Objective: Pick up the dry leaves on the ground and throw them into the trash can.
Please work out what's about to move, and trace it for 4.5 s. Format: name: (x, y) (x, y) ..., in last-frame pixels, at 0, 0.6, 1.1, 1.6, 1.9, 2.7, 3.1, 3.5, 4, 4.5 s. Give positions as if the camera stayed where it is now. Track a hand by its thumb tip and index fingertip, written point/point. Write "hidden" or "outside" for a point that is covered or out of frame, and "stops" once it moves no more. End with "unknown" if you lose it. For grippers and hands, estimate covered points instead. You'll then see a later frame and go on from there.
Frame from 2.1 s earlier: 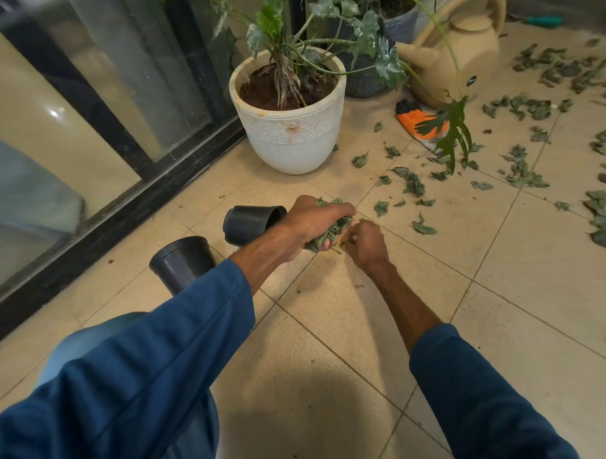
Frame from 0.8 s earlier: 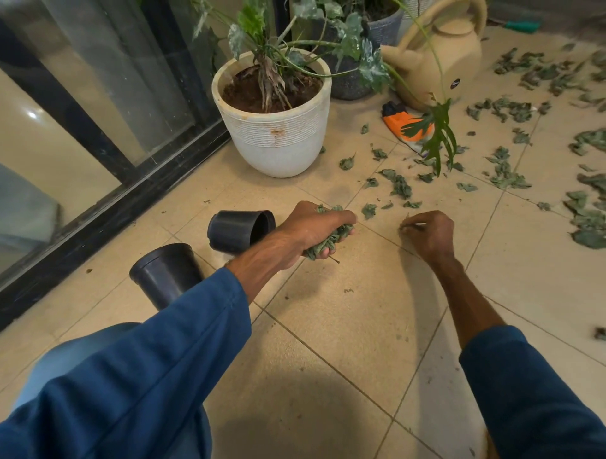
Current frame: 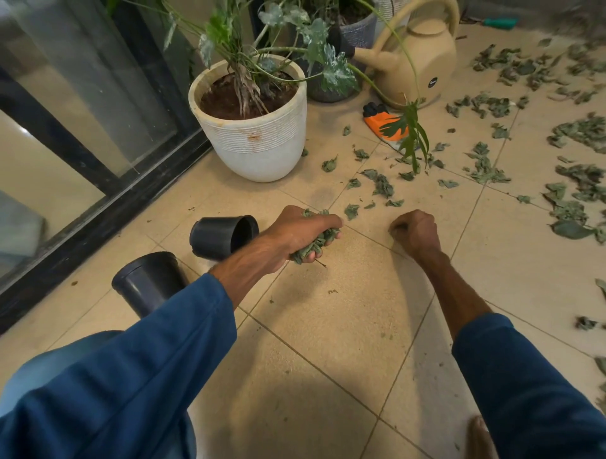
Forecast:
bunch of dry leaves: (315, 243) (320, 242) (312, 241) (316, 241) (304, 240) (130, 245) outside outside hidden outside
small bunch of dry leaves: (396, 229) (391, 216) (370, 214) (350, 212) (342, 210) outside hidden hidden hidden hidden
left hand: (342, 223)/(338, 236) (345, 221)/(341, 234) (334, 220)/(330, 232) (339, 221)/(335, 234) (323, 218)/(320, 229) (103, 206)/(118, 222) outside unknown
right hand: (399, 232)/(394, 228) (398, 224)/(394, 216) (370, 216)/(364, 216) (360, 223)/(360, 206) (352, 222)/(349, 214) (178, 238)/(177, 220) outside outside unknown

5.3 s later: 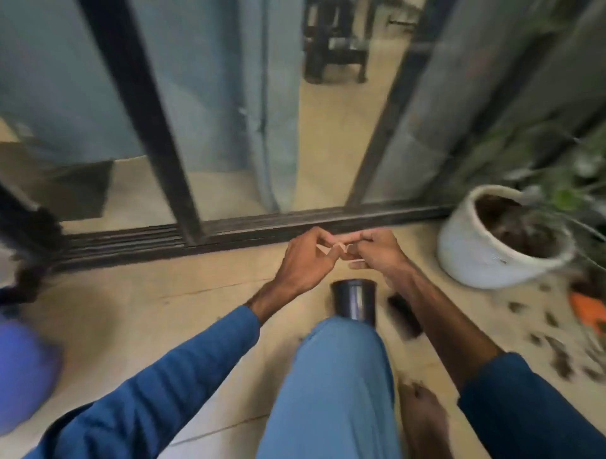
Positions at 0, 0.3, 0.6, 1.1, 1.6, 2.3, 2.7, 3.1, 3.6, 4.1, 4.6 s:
left hand: (341, 247)/(335, 246) (476, 292)/(471, 291) (579, 381)/(568, 379) outside outside outside outside outside outside outside outside
right hand: (350, 251)/(339, 244) (507, 312)/(496, 308) (595, 390)/(581, 386) outside outside outside outside outside outside outside outside

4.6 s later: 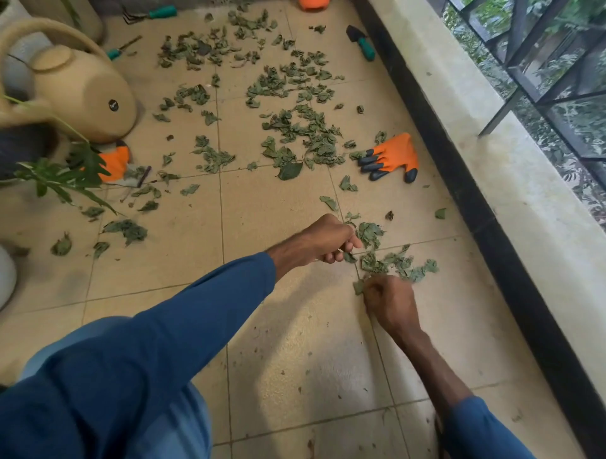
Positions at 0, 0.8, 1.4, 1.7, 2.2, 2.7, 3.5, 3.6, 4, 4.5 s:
handful of dry green leaves: (343, 248) (342, 254) (343, 245) (350, 240) (346, 243) (337, 248) (342, 252) (347, 254) (350, 261) (342, 251)
left hand: (345, 236)/(357, 248) (347, 237)/(354, 250) (356, 236)/(355, 242) (360, 233)/(364, 239) (360, 220)/(372, 231) (342, 230)/(344, 239) (345, 236)/(353, 249) (360, 231)/(365, 254) (385, 232)/(377, 262) (340, 235)/(347, 248)
right hand: (374, 291)/(363, 292) (395, 228)/(391, 222) (408, 238)/(402, 229) (394, 232)/(390, 222) (352, 235)/(351, 222) (339, 303)/(356, 294) (363, 265)/(371, 250) (360, 258)/(363, 249) (363, 264)/(361, 263) (352, 284)/(362, 278)

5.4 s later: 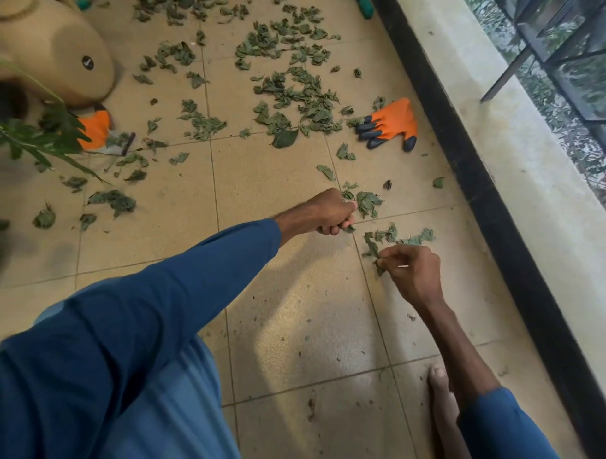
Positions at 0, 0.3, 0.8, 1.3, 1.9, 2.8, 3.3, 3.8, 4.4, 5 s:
cluster of dry leaves: (398, 237) (398, 237) (398, 237) (378, 252) (406, 246) (414, 245) (408, 256) (432, 244) (399, 247) (386, 265)
left hand: (351, 204)/(351, 223) (353, 211)/(352, 228) (354, 210)/(354, 226) (355, 209)/(352, 228) (353, 212)/(352, 230) (360, 211)/(355, 230) stops
right hand: (382, 264)/(381, 257) (366, 260)/(364, 248) (384, 258)/(379, 255) (378, 252)/(374, 251) (411, 254)/(412, 249) (421, 255)/(416, 244) (410, 260)/(404, 253) (437, 238)/(437, 232) (402, 245)/(402, 237) (393, 261)/(394, 256)

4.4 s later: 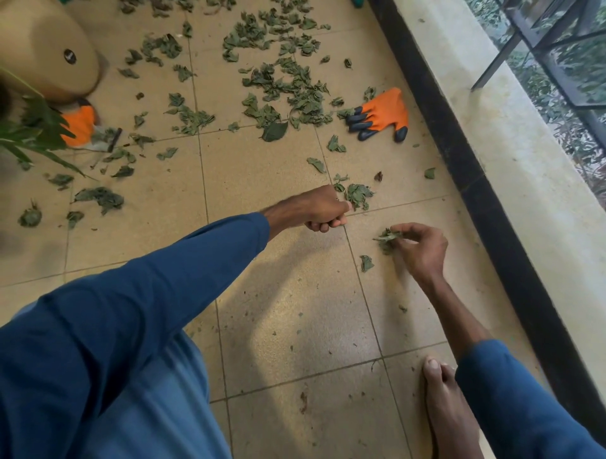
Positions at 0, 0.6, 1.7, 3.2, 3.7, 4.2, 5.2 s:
handful of dry green leaves: hidden hidden (330, 221) (318, 160) (335, 170) (339, 179) (330, 177)
cluster of dry leaves: (387, 238) (375, 257) (375, 230) hidden hidden hidden hidden
crumpled clump of dry leaves: (358, 195) (358, 195) (358, 195) (358, 195) (358, 195) (365, 215) (359, 193)
left hand: (346, 205)/(340, 224) (349, 205)/(344, 224) (336, 210)/(342, 221) (315, 147)/(323, 161) (334, 157)/(340, 174) (342, 164)/(346, 181) (333, 162)/(338, 181)
right hand: (393, 237)/(393, 228) (385, 253)/(386, 248) (377, 234)/(374, 225) (331, 221)/(333, 220) (363, 204)/(365, 199) (361, 224)/(374, 202) (368, 192)/(363, 189)

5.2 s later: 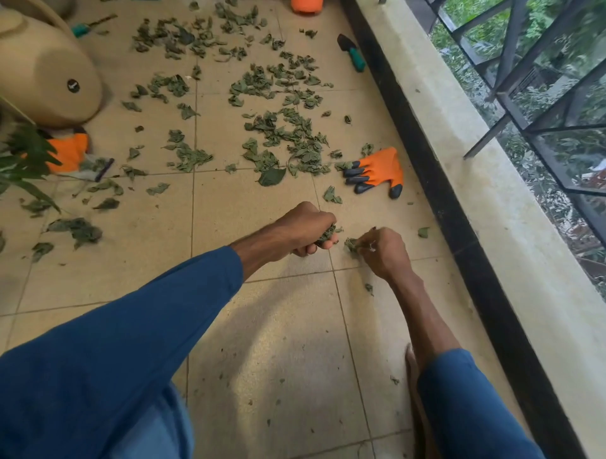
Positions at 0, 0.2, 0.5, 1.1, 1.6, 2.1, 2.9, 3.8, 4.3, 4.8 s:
handful of dry green leaves: (327, 235) (327, 235) (323, 235) (316, 238) (319, 237) (325, 238) (329, 235) (286, 229) (275, 231) (270, 228)
crumpled clump of dry leaves: (353, 246) (347, 249) (361, 245) (364, 240) (416, 236) (397, 245) (358, 290) hidden hidden hidden
left hand: (331, 220)/(335, 240) (330, 219)/(335, 240) (328, 219)/(331, 240) (324, 221)/(327, 242) (329, 219)/(330, 241) (334, 222)/(334, 244) (338, 220)/(339, 241) (299, 196)/(304, 214) (275, 209)/(290, 220) (278, 209)/(279, 224)
right hand: (363, 248)/(358, 243) (354, 249)/(354, 254) (367, 251)/(366, 238) (375, 245)/(368, 237) (421, 240)/(422, 233) (407, 252)/(403, 242) (374, 298)/(365, 286) (308, 235)/(290, 218) (299, 230)/(284, 210) (337, 247)/(344, 240)

